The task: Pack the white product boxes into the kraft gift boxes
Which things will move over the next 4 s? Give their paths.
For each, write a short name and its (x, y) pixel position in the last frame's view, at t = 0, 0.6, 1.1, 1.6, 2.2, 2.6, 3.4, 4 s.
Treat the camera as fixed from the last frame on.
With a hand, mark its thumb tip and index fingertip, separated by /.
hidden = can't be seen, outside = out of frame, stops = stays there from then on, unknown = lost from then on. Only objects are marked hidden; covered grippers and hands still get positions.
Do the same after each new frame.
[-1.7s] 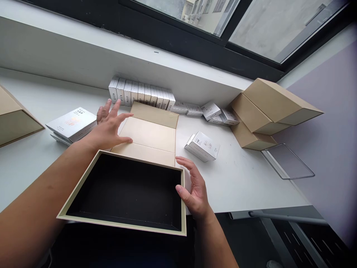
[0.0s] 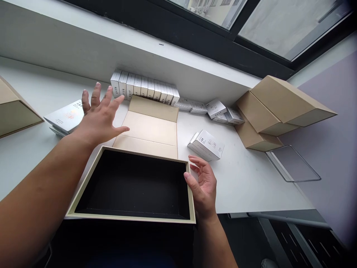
kraft gift box: (139, 175) (141, 171) (142, 171) (150, 151) (154, 165) stops
pair of white product boxes: (66, 118) (85, 123) (93, 112) (151, 195) (123, 202) (120, 200) (119, 190) (119, 190)
pair of white product boxes: (206, 145) (206, 145) (206, 145) (206, 145) (206, 145) (206, 145) (181, 186) (162, 187)
left hand: (131, 126)/(124, 97) (101, 129)/(74, 97) (103, 126)/(99, 89) (139, 201)/(167, 154) (165, 200)/(141, 193) (160, 189)/(144, 189) (127, 130)/(125, 135) (132, 121)/(115, 107)
right hand: (186, 172)/(190, 160) (187, 168)/(194, 161) (189, 167)/(194, 160) (190, 167)/(193, 161) (190, 167)/(192, 161) (230, 155)/(234, 150) (190, 209)/(170, 148) (142, 202)/(150, 186)

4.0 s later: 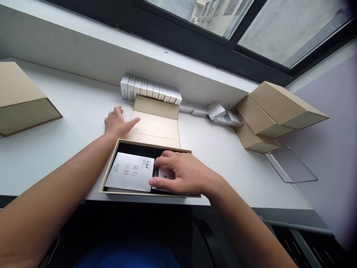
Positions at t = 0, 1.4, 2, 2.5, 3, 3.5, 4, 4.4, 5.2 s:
kraft gift box: (151, 155) (151, 155) (157, 131) outside outside stops
pair of white product boxes: (128, 87) (128, 87) (128, 87) (128, 87) (128, 87) (128, 87) (128, 84) (128, 85) (121, 82)
left hand: (139, 120)/(124, 107) (102, 164)/(114, 124) (130, 142)/(115, 113) (126, 140)/(112, 124) (124, 136)/(111, 122) (143, 105)/(118, 90) (144, 96)/(132, 84) (144, 98)/(130, 85) (138, 94)/(112, 80)
right hand: (148, 184)/(155, 175) (227, 158)/(209, 133) (180, 145)/(191, 122) outside/(90, 5) outside/(23, 64) (183, 117)/(198, 114) (169, 120)/(185, 109) (169, 122)/(184, 111) (167, 126)/(180, 116)

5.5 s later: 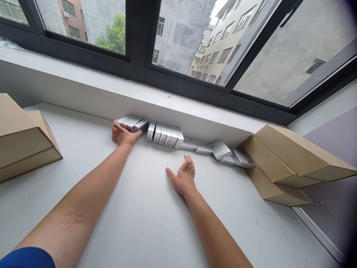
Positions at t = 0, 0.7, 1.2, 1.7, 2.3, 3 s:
pair of white product boxes: (126, 123) (150, 147) (169, 155) (166, 160) (163, 167) (164, 169)
pair of white product boxes: (139, 126) (166, 153) (184, 164) (192, 161) (203, 161) (204, 161)
left hand: (140, 131)/(116, 121) (162, 165)/(139, 147) (174, 179)/(165, 163) (164, 171)/(159, 156) (159, 159)/(158, 153) (157, 157)/(152, 161)
right hand: (169, 168)/(183, 156) (180, 164)/(171, 156) (180, 164)/(173, 157) (205, 162)/(192, 153) (212, 159)/(208, 155) (208, 158)/(206, 157)

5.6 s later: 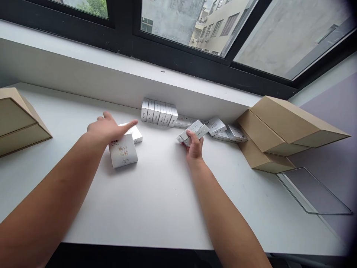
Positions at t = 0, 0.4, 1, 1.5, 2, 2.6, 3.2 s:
pair of white product boxes: (125, 147) (130, 148) (129, 129) (117, 133) stops
pair of white product boxes: (192, 132) (192, 132) (193, 133) (180, 137) (167, 139) (165, 147) (164, 145)
left hand: (138, 124)/(114, 114) (140, 166)/(123, 141) (143, 133)/(121, 116) (157, 159)/(152, 118) (162, 148)/(146, 120) (167, 164)/(159, 138) (170, 162)/(158, 133)
right hand: (189, 130)/(193, 132) (187, 131)/(193, 131) (188, 132)/(192, 130) (192, 136)/(177, 132) (181, 138)/(168, 138) (168, 140)/(165, 133) (171, 140)/(171, 133)

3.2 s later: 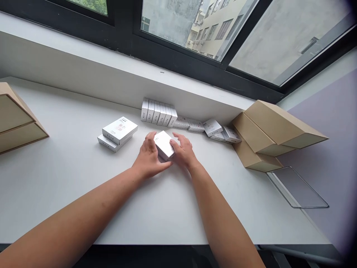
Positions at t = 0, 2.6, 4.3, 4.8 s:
kraft gift box: (282, 125) (127, 148) (135, 148) (148, 145)
pair of white product boxes: (165, 145) (199, 165) stops
right hand: (172, 140)/(171, 134) (161, 166)/(170, 132) (153, 156)/(174, 145) unknown

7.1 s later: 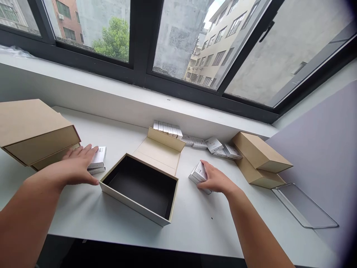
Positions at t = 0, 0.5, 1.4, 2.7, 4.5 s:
kraft gift box: (144, 182) (144, 182) (144, 182) (171, 181) (171, 177)
pair of white product boxes: (96, 159) (96, 166) (157, 186) (156, 186) hidden
pair of white product boxes: (200, 176) (165, 178) (178, 192) (181, 192) hidden
left hand: (95, 170)/(97, 145) (94, 174)/(93, 163) (149, 196)/(158, 181) (169, 180)/(161, 183) unknown
right hand: (199, 183)/(200, 163) (161, 197)/(161, 157) (192, 208)/(182, 192) (200, 140)/(205, 141) (205, 192)/(210, 173)

